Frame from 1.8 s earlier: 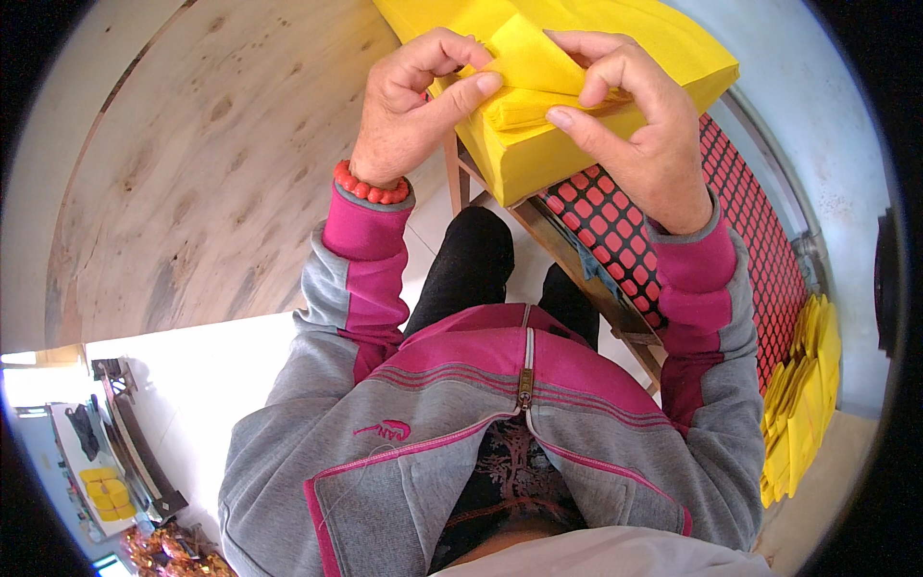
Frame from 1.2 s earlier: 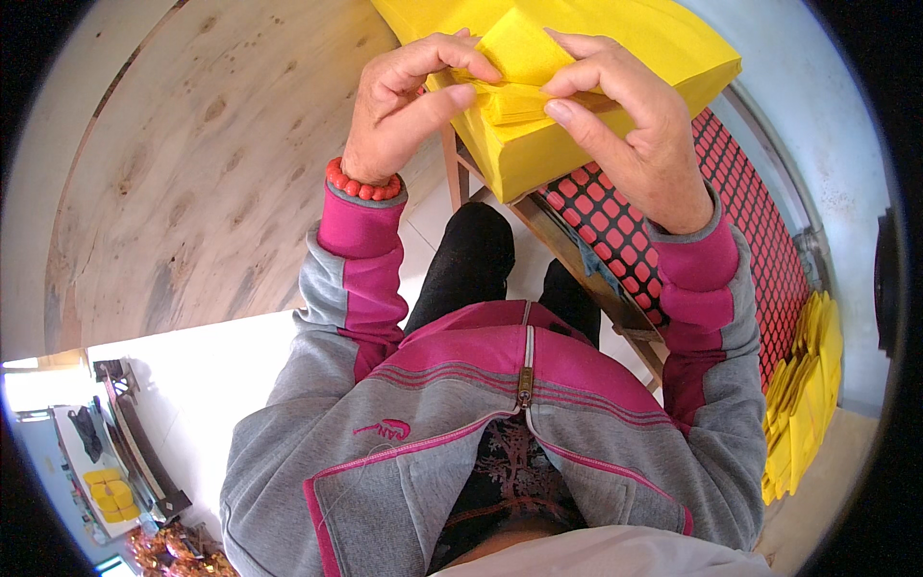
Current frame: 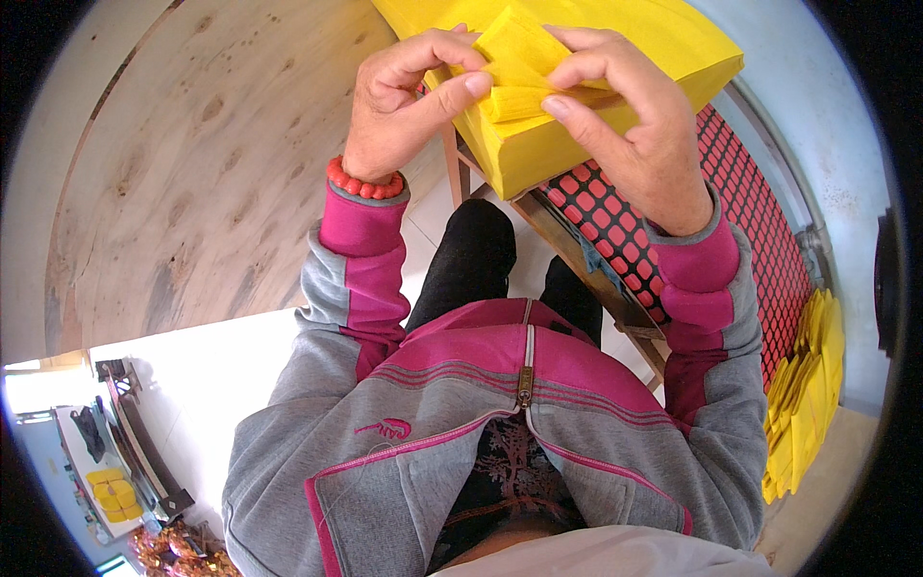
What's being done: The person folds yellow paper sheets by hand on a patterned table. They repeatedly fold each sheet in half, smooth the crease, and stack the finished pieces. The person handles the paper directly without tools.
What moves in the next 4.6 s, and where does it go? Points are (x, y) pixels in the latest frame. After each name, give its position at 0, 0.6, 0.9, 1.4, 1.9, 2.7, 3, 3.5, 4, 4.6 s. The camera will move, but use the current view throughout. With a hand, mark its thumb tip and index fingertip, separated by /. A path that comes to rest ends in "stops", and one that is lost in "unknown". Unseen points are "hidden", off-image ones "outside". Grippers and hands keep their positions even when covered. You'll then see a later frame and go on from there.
left hand: (477, 85)/(482, 74) (466, 70)/(471, 58) (466, 93)/(485, 75) (467, 98)/(488, 76) (476, 101)/(489, 74) (484, 73)/(480, 63) (479, 70)/(474, 55) (470, 101)/(490, 84) (472, 104)/(487, 84) (486, 91)/(485, 84)
right hand: (562, 97)/(562, 81) (559, 100)/(561, 85) (559, 102)/(563, 86) (559, 106)/(566, 90) (557, 104)/(567, 91) (560, 107)/(560, 87) (555, 111)/(557, 90) stops

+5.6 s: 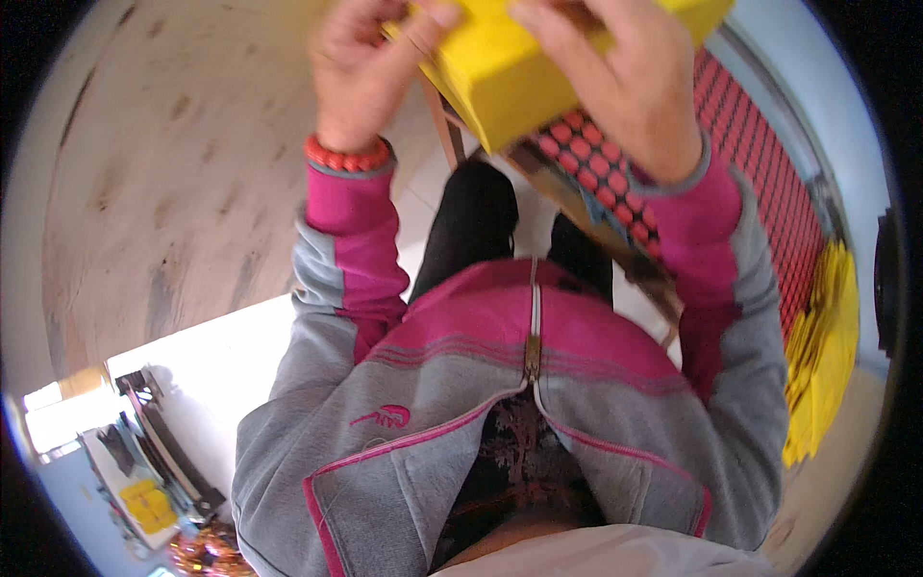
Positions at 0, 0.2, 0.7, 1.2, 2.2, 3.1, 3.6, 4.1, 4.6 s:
bunch of yellow paper sheets: (487, 12) (498, 6) outside outside outside outside outside stops
small pink paper strip: hidden hidden hidden hidden (493, 36) (492, 55) stops
left hand: (421, 11)/outside (429, 2)/outside (420, 5)/(408, 3) (437, 21)/(469, 19) (428, 26)/(469, 14) (451, 18)/(455, 13) (423, 9)/outside (427, 35)/(440, 22) (426, 19)/(429, 11)
right hand: (532, 12)/outside (625, 85)/(630, 71) (610, 230)/(614, 224) (606, 225)/(621, 205) (535, 34)/(530, 16) (528, 49)/(533, 9) (524, 44)/(530, 17) (535, 43)/(536, 27) (526, 43)/(543, 11)

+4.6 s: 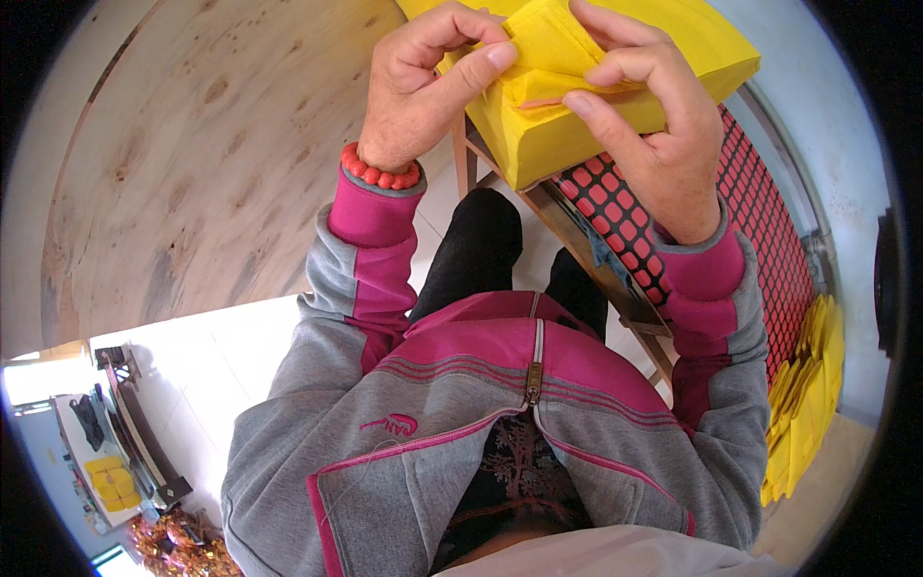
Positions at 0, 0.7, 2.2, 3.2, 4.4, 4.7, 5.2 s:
bunch of yellow paper sheets: (557, 49) (555, 50) (604, 30) (688, 73) (705, 260) stops
left hand: (481, 53)/(484, 45) (481, 45)/(480, 37) (501, 66)/outside (648, 154)/(696, 143) (756, 266)/(763, 261) (724, 252)/(745, 215) (725, 262)/(749, 213)
right hand: (575, 96)/(597, 69) (587, 92)/(584, 79) (577, 76)/(590, 60) (799, 116)/(732, 72) (770, 222)/(774, 215) (771, 221)/(767, 212) (762, 258)/(760, 249)

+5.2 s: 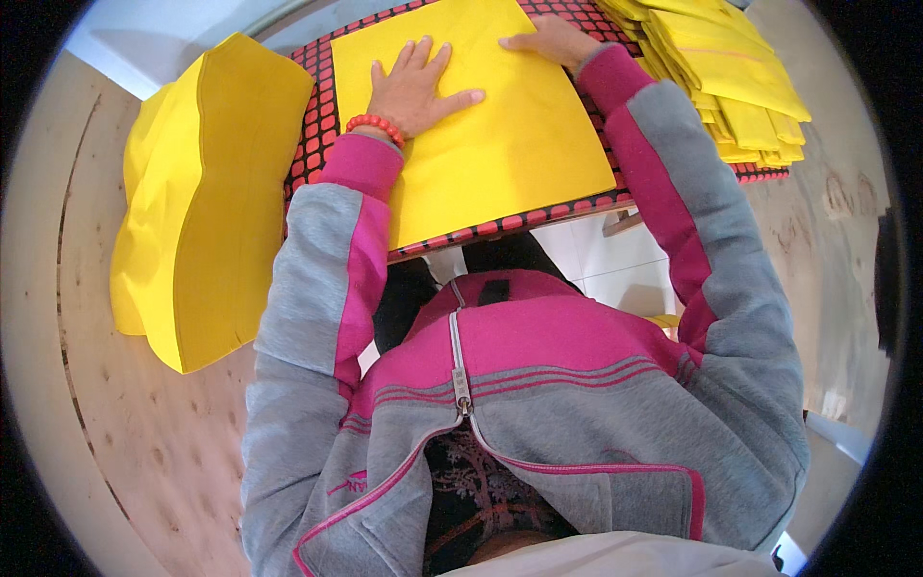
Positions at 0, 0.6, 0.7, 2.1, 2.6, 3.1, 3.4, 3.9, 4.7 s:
left hand: (477, 101)/(443, 45) (486, 94)/(456, 44) (486, 95)/(465, 47) (461, 103)/(448, 65) (464, 118)/(454, 73) (467, 117)/(453, 71) (473, 122)/(470, 77) (470, 126)/(470, 76) (482, 131)/(470, 73)
right hand: (502, 45)/(498, 40) (535, 93)/(546, 73) (535, 91)/(545, 73) (495, 29)/(496, 22) (517, 41)/(513, 32) (550, 66)/(555, 58) (550, 66)/(558, 61) (576, 109)/(578, 95) (615, 135)/(622, 123)

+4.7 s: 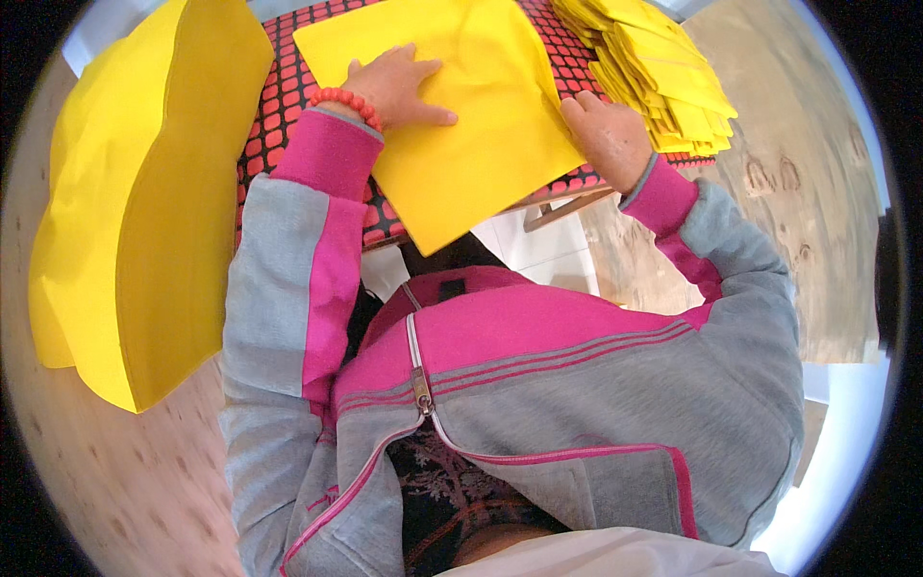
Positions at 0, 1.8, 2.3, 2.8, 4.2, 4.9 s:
bunch of yellow paper sheets: (450, 110) (462, 108) (464, 108) (464, 102) (440, 80) (416, 106)
left hand: (446, 120)/(433, 64) (439, 117)/(423, 66) (450, 120)/(439, 63) (447, 123)/(435, 69) (454, 130)/(430, 70) (494, 118)/(488, 95)
right hand: (573, 127)/(580, 117) (510, 19)/(512, 28) (542, 67)/(543, 74) (547, 77)/(550, 59) (515, 44)/(510, 44) (507, 66)/(497, 57)

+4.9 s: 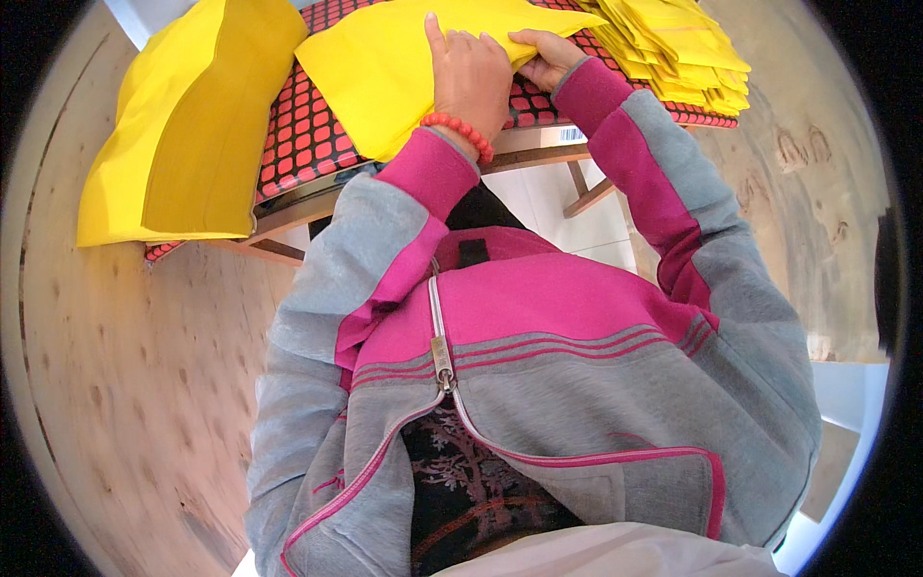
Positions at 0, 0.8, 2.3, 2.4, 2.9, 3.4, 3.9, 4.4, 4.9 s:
bunch of yellow paper sheets: (425, 65) (447, 64) (434, 54) (436, 52) (427, 56) (444, 52) (432, 58) stops
left hand: (488, 66)/(480, 47) (415, 113)/(417, 115) (311, 97)/(307, 101) (312, 94)/(307, 97) (314, 99)/(301, 80) (313, 102)/(301, 78) (311, 104)/(296, 81) (411, 85)/(397, 49) (458, 108)/(462, 65)
right hand: (507, 29)/(502, 25) (483, 132)/(478, 85) (548, 38)/(557, 39) (546, 38)/(556, 39) (545, 39)/(553, 23) (552, 40)/(558, 24) stops

